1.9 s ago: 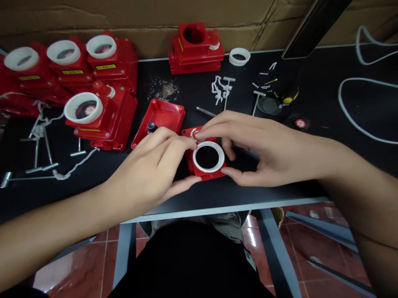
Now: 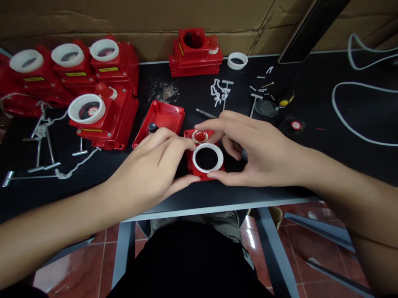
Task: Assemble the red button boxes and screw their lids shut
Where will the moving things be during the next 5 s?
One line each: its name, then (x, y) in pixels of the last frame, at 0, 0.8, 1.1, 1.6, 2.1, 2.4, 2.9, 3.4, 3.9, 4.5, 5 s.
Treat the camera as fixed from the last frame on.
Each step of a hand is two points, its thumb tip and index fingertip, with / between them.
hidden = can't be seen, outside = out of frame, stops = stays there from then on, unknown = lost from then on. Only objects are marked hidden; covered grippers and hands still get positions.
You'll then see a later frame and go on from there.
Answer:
red box lid with white ring: (204, 156) (204, 154) (203, 153) (201, 151) (199, 158) (201, 167) (203, 169) (204, 162) (207, 170) (203, 156) (197, 157)
left hand: (202, 177)/(195, 153) (199, 173)/(197, 150) (197, 170)/(197, 151) (193, 168)/(195, 151) (191, 170)/(186, 158) (193, 173)/(185, 160) (194, 174)/(184, 159) (196, 176)/(185, 163) (198, 176)/(186, 162) (196, 174)/(199, 153) (186, 171)/(200, 148)
right hand: (207, 176)/(193, 137) (202, 169)/(195, 138) (203, 169)/(197, 132) (199, 176)/(194, 138) (186, 135)/(192, 147) (167, 122)/(180, 140) (167, 126)/(181, 138) (178, 104)/(186, 130) (172, 121)/(180, 131) (201, 84)/(200, 111) (244, 94)/(238, 109)

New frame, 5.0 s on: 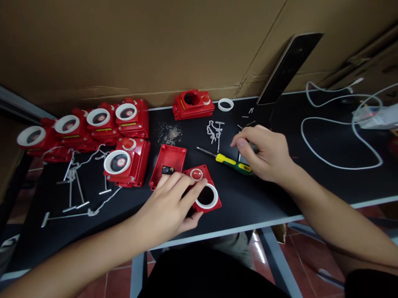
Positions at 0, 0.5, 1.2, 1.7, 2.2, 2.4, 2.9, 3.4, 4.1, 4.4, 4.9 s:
left hand: (195, 201)/(206, 183) (196, 201)/(207, 183) (203, 202)/(196, 175) (201, 203)/(198, 178) (199, 205)/(196, 180) (198, 206)/(196, 181) (197, 205)/(197, 183) (198, 204)/(197, 189) stops
right hand: (235, 142)/(232, 151) (224, 155)/(223, 163) (207, 205)/(202, 179) (206, 204)/(203, 172) (209, 207)/(197, 173) (214, 208)/(197, 181) (214, 204)/(198, 185) (214, 207)/(201, 189) (213, 210)/(201, 189) (210, 213)/(204, 190) (214, 210)/(205, 193)

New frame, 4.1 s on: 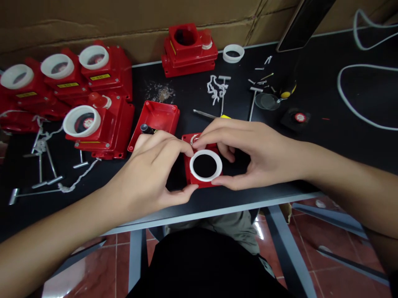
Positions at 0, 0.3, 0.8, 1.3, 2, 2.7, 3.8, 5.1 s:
red box base: (154, 124) (154, 124) (154, 124) (154, 124) (154, 124) (154, 124) (154, 124) (153, 133)
left hand: (192, 178)/(191, 160) (191, 179)/(192, 159) (194, 181)/(193, 159) (194, 180)/(192, 160) (198, 180)/(191, 159) (198, 181)/(192, 162) (201, 184)/(191, 155) (137, 165)/(139, 165)
right hand: (210, 183)/(194, 157) (206, 187)/(198, 160) (211, 183)/(200, 163) (202, 189)/(205, 155) (202, 192)/(198, 154) (217, 176)/(197, 164) (206, 184)/(193, 155) (242, 100)/(247, 103)

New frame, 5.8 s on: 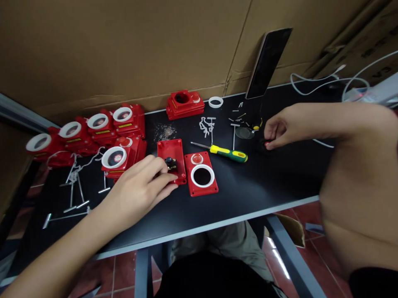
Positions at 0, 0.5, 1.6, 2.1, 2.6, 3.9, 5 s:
black square plate with red button label: (265, 145) (264, 142) (171, 163) (175, 168) (171, 162) (171, 161) (173, 159)
black square plate with red button label: hidden hidden (169, 162) (155, 180) (154, 186) (155, 179) hidden
left hand: (174, 180)/(173, 178) (178, 183)/(178, 178) (173, 173)/(166, 178) (144, 185)/(136, 200) (148, 189)/(142, 195) (151, 177)/(142, 188) (150, 175)/(150, 170)
right hand: (265, 143)/(267, 142) (270, 140)/(266, 139) (178, 168)/(176, 162) (179, 178)/(177, 166) (174, 173)/(171, 166) (179, 168)/(171, 167) (246, 137)/(244, 132)

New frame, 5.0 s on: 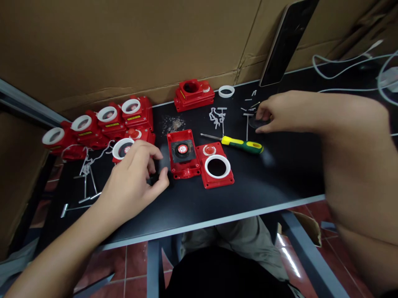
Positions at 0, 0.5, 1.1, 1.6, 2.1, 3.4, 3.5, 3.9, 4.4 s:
red box lid with white ring: (215, 165) (215, 165) (215, 165) (215, 165) (215, 165) (215, 167) (218, 167) (217, 147) (188, 148)
clear glass disc: (259, 123) (259, 121) (274, 107) (201, 150) (177, 152) (183, 148) stops
left hand: (160, 167)/(160, 161) (175, 179)/(163, 137) (180, 181)/(167, 139) (182, 180)/(169, 138) (181, 179)/(169, 144) (174, 175)/(171, 150) (174, 174)/(168, 147) (176, 175)/(174, 153) (166, 175)/(166, 142)
right hand: (260, 128)/(257, 123) (263, 126)/(254, 121) (281, 112)/(274, 99) (216, 157)/(207, 144) (188, 159)/(183, 155) (219, 183)/(216, 165) (222, 182)/(219, 163) (226, 162)/(220, 129) (194, 164)/(182, 135)

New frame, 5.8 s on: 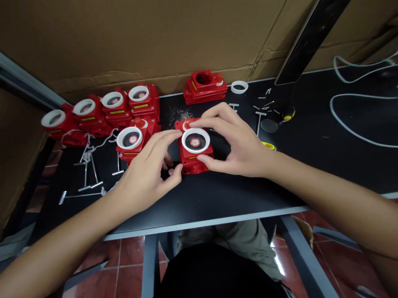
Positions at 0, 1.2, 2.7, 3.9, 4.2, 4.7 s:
red box lid with white ring: (195, 142) (194, 143) (204, 139) (202, 151) (202, 152) (205, 154)
red box base: (195, 165) (195, 165) (202, 153) (205, 165) (206, 166) (208, 169)
black square plate with red button label: (195, 142) (195, 142) (212, 136) (211, 146) (212, 147) (216, 149)
clear glass disc: (195, 142) (195, 142) (212, 135) (213, 145) (215, 145) (219, 147)
left hand: (176, 163)/(183, 137) (177, 170)/(179, 134) (182, 176)/(179, 171) (184, 172)/(180, 138) (185, 171)/(181, 139) (189, 174)/(185, 142)
right hand: (197, 158)/(188, 131) (206, 177)/(197, 121) (216, 165)/(205, 111) (229, 168)/(204, 132) (226, 169)/(207, 144) (228, 170)/(216, 153)

